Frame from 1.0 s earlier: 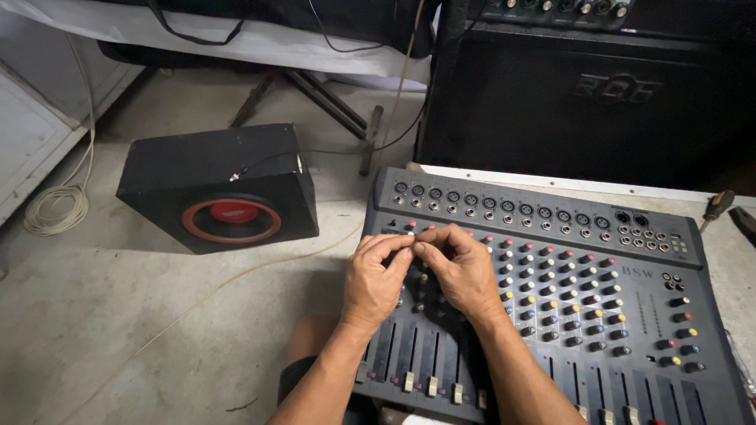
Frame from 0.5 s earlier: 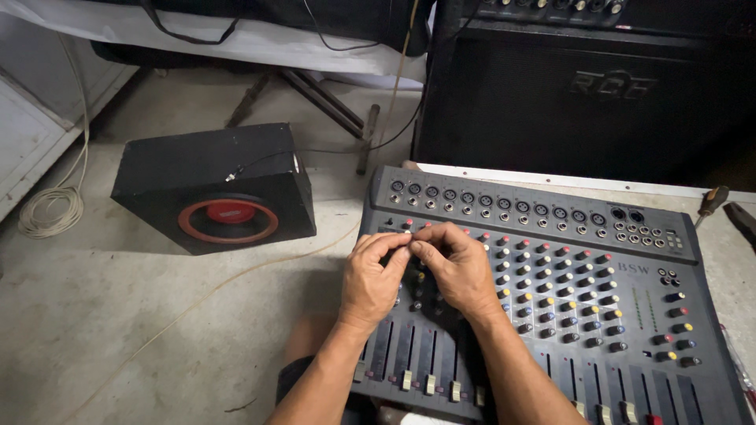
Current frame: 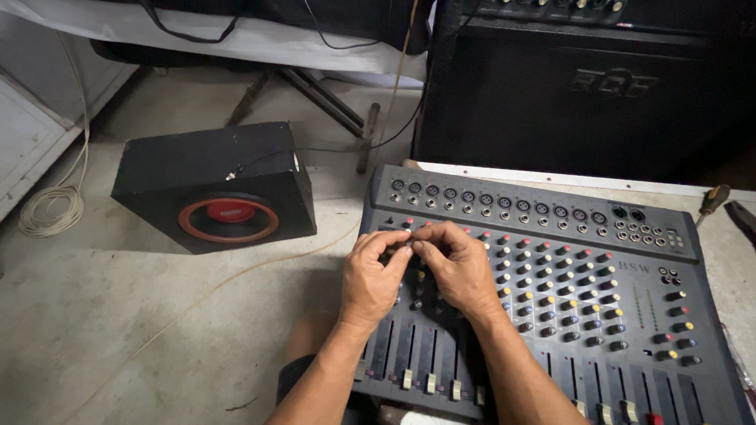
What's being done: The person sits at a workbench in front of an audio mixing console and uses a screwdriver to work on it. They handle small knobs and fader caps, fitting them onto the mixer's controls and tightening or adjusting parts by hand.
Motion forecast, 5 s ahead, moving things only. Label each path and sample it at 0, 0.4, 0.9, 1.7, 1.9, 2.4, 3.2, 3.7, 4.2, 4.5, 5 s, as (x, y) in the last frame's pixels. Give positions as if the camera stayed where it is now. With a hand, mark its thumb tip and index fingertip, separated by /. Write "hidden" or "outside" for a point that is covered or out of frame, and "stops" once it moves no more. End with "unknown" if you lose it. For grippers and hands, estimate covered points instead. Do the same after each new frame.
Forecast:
small knob cap: (410, 238) (410, 238) (411, 237) (410, 240) (409, 239) (409, 241) (419, 214) hidden hidden hidden hidden
left hand: (409, 248)/(405, 235) (408, 248)/(404, 236) (408, 245)/(404, 237) (407, 245)/(404, 236) (407, 246)/(403, 238) (407, 246)/(403, 238) (391, 240)/(386, 220) (391, 240)/(371, 209) (391, 245)/(374, 211) stops
right hand: (419, 244)/(417, 239) (419, 244)/(417, 237) (418, 243)/(418, 236) (418, 243)/(418, 237) (417, 244)/(417, 237) (417, 244)/(417, 237) (425, 217)/(427, 210) (398, 217)/(397, 210) stops

